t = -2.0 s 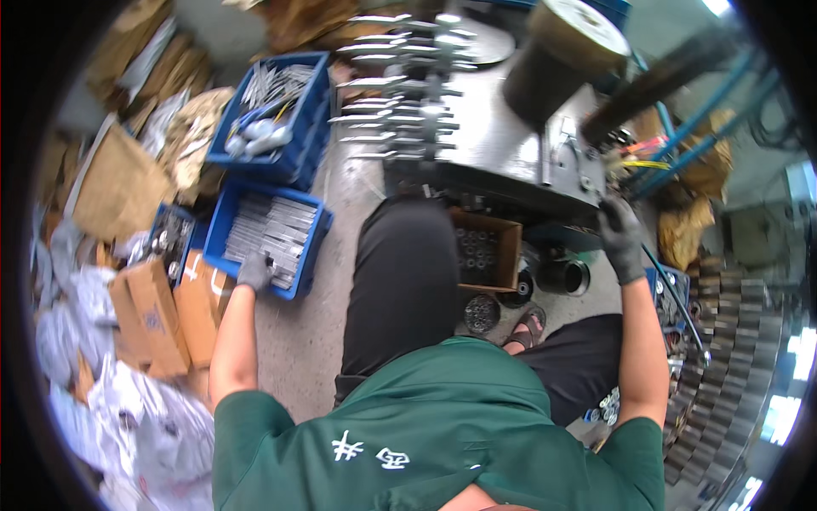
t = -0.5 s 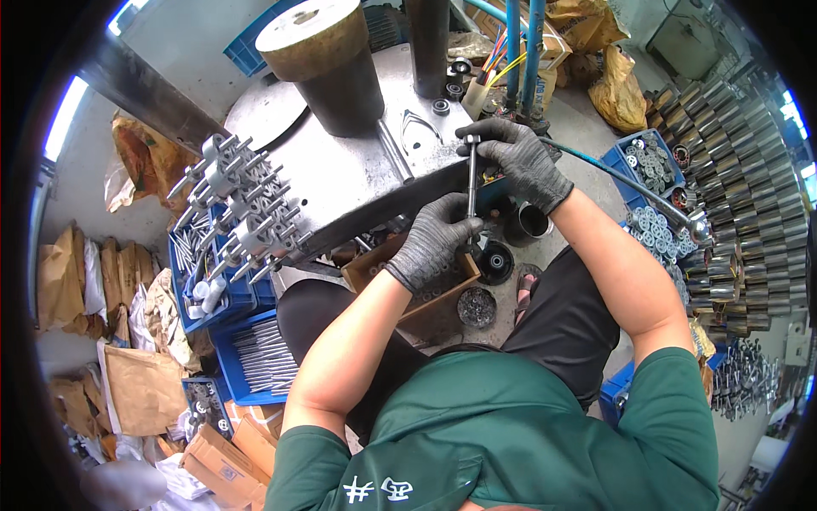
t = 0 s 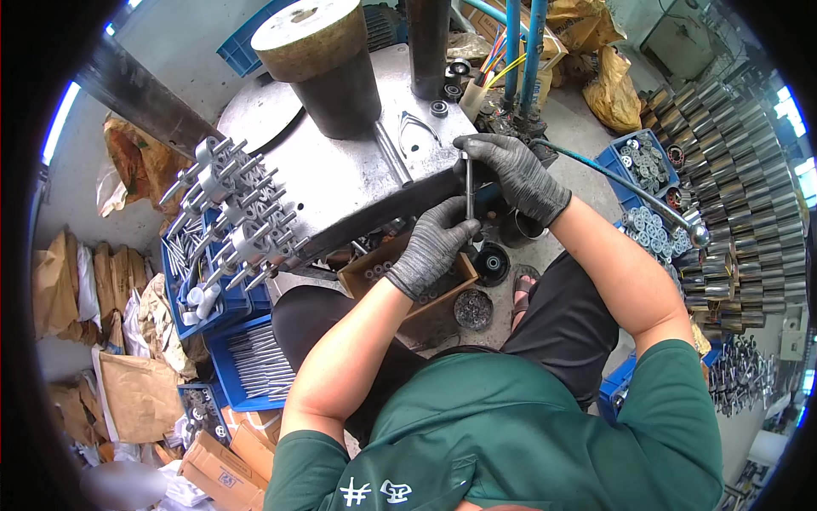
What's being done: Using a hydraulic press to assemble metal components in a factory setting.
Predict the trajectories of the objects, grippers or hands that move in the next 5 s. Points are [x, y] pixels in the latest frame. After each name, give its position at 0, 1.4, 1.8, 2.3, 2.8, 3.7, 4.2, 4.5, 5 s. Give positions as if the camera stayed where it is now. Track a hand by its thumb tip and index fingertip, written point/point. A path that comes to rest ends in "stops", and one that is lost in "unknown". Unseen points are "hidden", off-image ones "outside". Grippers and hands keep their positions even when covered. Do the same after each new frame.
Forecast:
steel shaft: [468, 187] [503, 174] hidden hidden hidden hidden hidden hidden hidden
left hand: [479, 225]/[478, 207] [352, 170]/[339, 161] [360, 169]/[350, 159] [347, 172]/[341, 159] [338, 176]/[332, 164] [334, 179]/[325, 167] [356, 169]/[349, 158] [342, 175]/[336, 164] [356, 175]/[348, 165]
right hand: [471, 148]/[456, 149] [508, 191]/[504, 179] [641, 270]/[643, 268] [668, 256]/[667, 253] [656, 242]/[656, 242] [660, 246]/[662, 245] [668, 257]/[667, 266] [655, 249]/[656, 261] [632, 254]/[631, 261]

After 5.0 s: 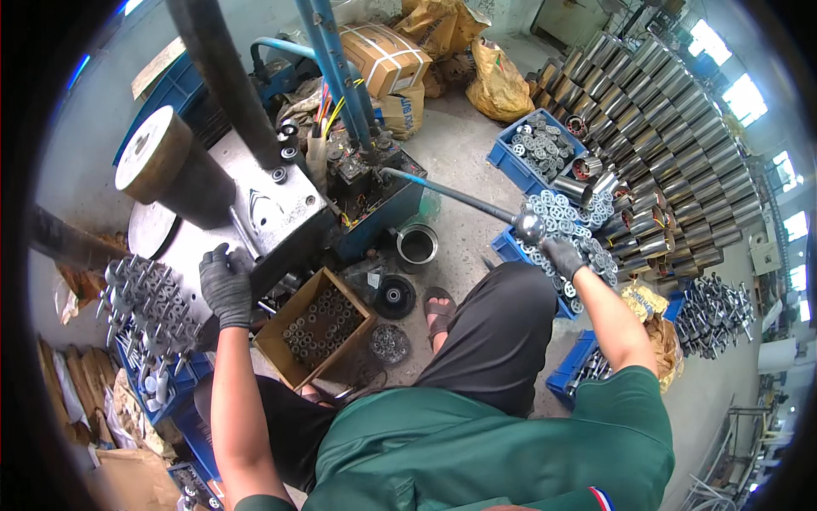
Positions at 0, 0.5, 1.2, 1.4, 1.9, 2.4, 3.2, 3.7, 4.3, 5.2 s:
steel shaft: hidden [409, 274] [341, 316] [339, 316] [349, 302] [354, 302] [347, 307] [330, 307] [313, 306] [306, 285]
small metal spacer ring: hidden hidden [338, 310] [336, 309] [344, 291] [347, 291] [340, 284] [326, 293] [312, 302] [299, 268]
round slotted metal rotor: hidden [372, 246] [313, 281] [311, 277] [318, 262] [321, 266] [324, 258] [313, 282] [294, 278] [282, 244]
left hand: [233, 255]/[226, 247] [303, 280]/[291, 257] [306, 294]/[301, 284] [300, 286]/[297, 278] [306, 275]/[301, 253] [310, 269]/[306, 266] [323, 272]/[323, 257] [318, 312]/[300, 287] [282, 279]/[281, 275] [318, 313]/[329, 298]
right hand: [542, 245]/[545, 251] [379, 217]/[368, 250] [316, 250]/[309, 284] [320, 245]/[308, 280] [327, 233]/[317, 262] [325, 241]/[324, 264] [337, 233]/[307, 231] [315, 273]/[293, 241] [297, 246]/[272, 256] [290, 236]/[276, 217]

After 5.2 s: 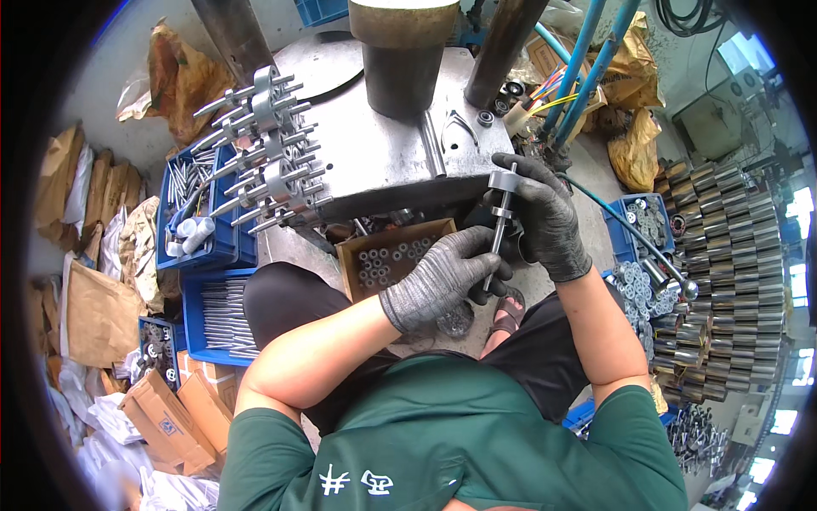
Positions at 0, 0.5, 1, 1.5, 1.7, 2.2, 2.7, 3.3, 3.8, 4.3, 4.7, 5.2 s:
steel shaft: [499, 230] [493, 236] [461, 235] [460, 210] [456, 201] [450, 193] [417, 128] outside outside stops
small metal spacer ring: [502, 212] [497, 210] [460, 226] [456, 201] [448, 183] [446, 180] hidden hidden hidden hidden hidden hidden
round slotted metal rotor: [506, 183] [497, 194] [546, 113] outside outside outside stops
steel pressing tube: [433, 143] [433, 143] [433, 143] [433, 143] [433, 143] [431, 144] [422, 74] outside outside outside outside outside
blue press lever with steel ball knob: [628, 226] [628, 226] [628, 226] [628, 226] [628, 226] [628, 226] [625, 222] [628, 160] [640, 179] [605, 237] stops
left hand: [497, 261]/[504, 252] [490, 259]/[495, 238] [477, 265]/[479, 253] [474, 235]/[474, 229] [467, 210]/[467, 209] [462, 203]/[461, 202] [439, 126]/[416, 84] outside outside outside stops
right hand: [521, 182]/[503, 155] [509, 190]/[494, 178] [567, 103]/[546, 92] outside outside [539, 57]/[527, 36] [659, 269]/[654, 257] [668, 95]/[673, 88] [670, 145]/[676, 146] [613, 307]/[622, 306] [612, 311]/[619, 313] [613, 311]/[623, 315]

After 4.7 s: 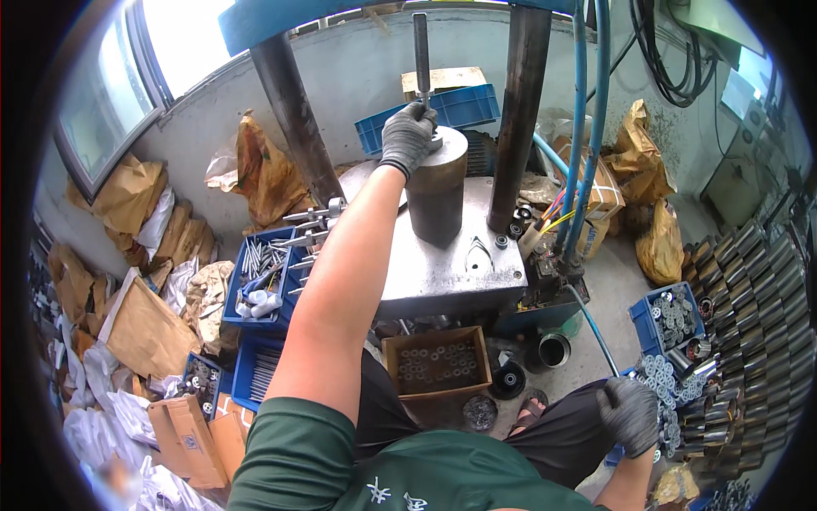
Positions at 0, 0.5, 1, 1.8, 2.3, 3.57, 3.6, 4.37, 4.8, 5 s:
steel shaft: [425, 106] [426, 106] [427, 106] [428, 106] [427, 109] [427, 127] [427, 127] [428, 127] [422, 127] [433, 185]
round slotted metal rotor: [434, 141] [434, 141] [434, 141] [434, 141] [434, 141] [434, 141] [434, 141] [434, 139] [427, 140] [439, 203]
steel pressing tube: [421, 52] [423, 52] [425, 58] [426, 59] [423, 61] [421, 73] [422, 73] [422, 69] [417, 69] [465, 130]
blue press lever with steel ball knob: [597, 335] [597, 333] [596, 330] [617, 278] [595, 333] [600, 324] [600, 324] [623, 284] [615, 249] [618, 249]
left hand: [432, 113]/[431, 116] [431, 112]/[429, 114] [432, 113]/[430, 113] [436, 112]/[435, 111] [435, 113]/[435, 112] [431, 108]/[429, 111] [430, 108]/[429, 111] [429, 106]/[431, 103] [427, 111]/[428, 103] [455, 153]/[450, 134]
right hand: [601, 393]/[610, 395] [602, 393]/[613, 395] [603, 393]/[614, 395] [652, 231]/[653, 205] [604, 397]/[611, 396] [616, 387]/[614, 374] [617, 385]/[614, 372] [654, 237]/[656, 226] [620, 154]/[634, 163] [622, 161]/[638, 159]

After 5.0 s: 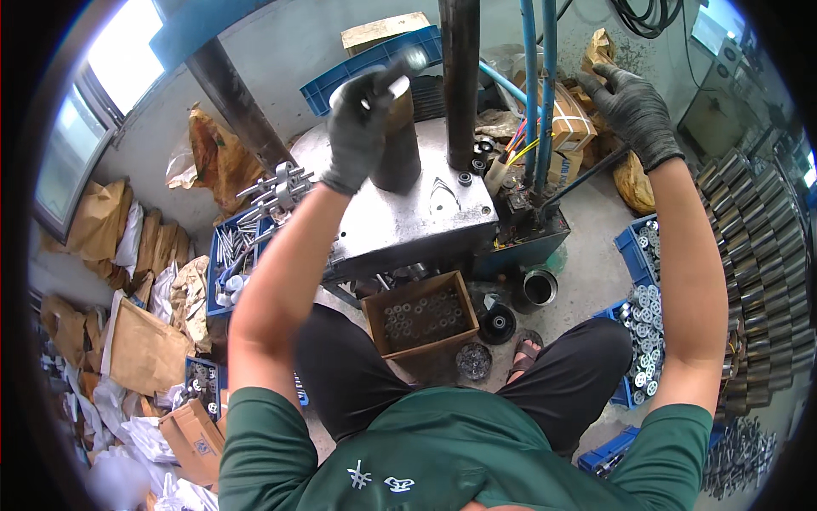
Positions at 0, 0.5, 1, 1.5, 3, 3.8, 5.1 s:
steel shaft: [378, 133] [425, 264] [439, 296] [269, 233] hidden hidden hidden
round slotted metal rotor: [385, 150] [431, 275] [371, 254] [294, 226] hidden hidden hidden
steel pressing tube: [398, 69] [405, 213] stops
blue press lever with steel ball knob: [588, 174] [594, 183] [590, 225] [598, 247] stops
steel shaft: hidden hidden hidden hidden [276, 396] [225, 296] [452, 229]
left hand: [389, 92]/[381, 76] [419, 241]/[431, 249] [446, 305]/[450, 302] [256, 232]/[263, 235] [281, 393]/[275, 391] [233, 312]/[239, 282] [456, 261]/[459, 246]
right hand: [576, 76]/[596, 76] [599, 104]/[608, 102] [627, 187]/[630, 171] [520, 273]/[515, 258] [509, 312]/[506, 303] [440, 328]/[440, 324] [463, 313]/[457, 310]

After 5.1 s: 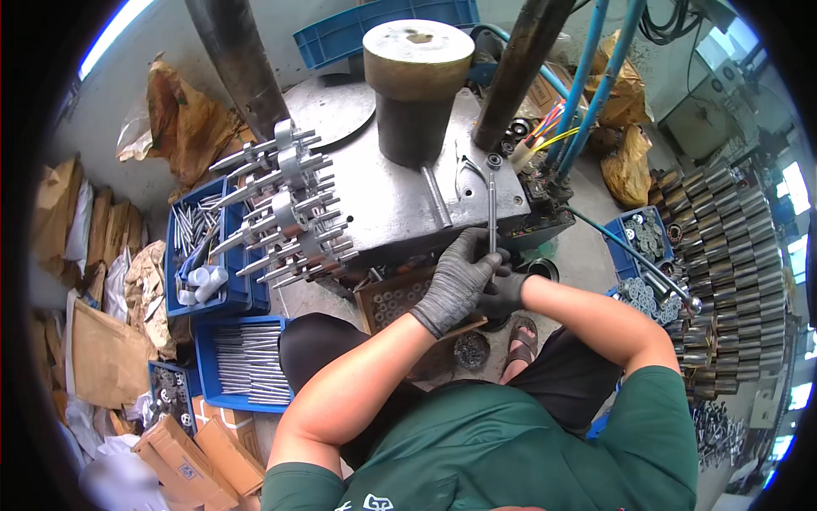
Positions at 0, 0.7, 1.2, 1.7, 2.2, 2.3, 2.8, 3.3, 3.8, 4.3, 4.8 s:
steel shaft: [492, 220] [505, 247] [504, 245] [500, 222] [517, 194] [518, 230] hidden hidden hidden hidden hidden
left hand: [497, 257]/[496, 240] [497, 282]/[502, 270] [496, 275]/[499, 263] [462, 253]/[459, 236] [397, 244]/[388, 226] [388, 244]/[383, 226] [399, 241]/[391, 236] [379, 239]/[380, 234] [377, 244]/[376, 235] [386, 244]/[383, 236] [421, 249]/[415, 239]
right hand: [477, 306]/[468, 302] [531, 222]/[522, 206] [525, 210]/[508, 212] [515, 207]/[500, 203] [515, 208]/[510, 196] [525, 247]/[521, 233] [644, 331]/[644, 325] [636, 313]/[634, 308] [622, 292]/[622, 285] [630, 308]/[639, 302] [588, 311]/[595, 302]

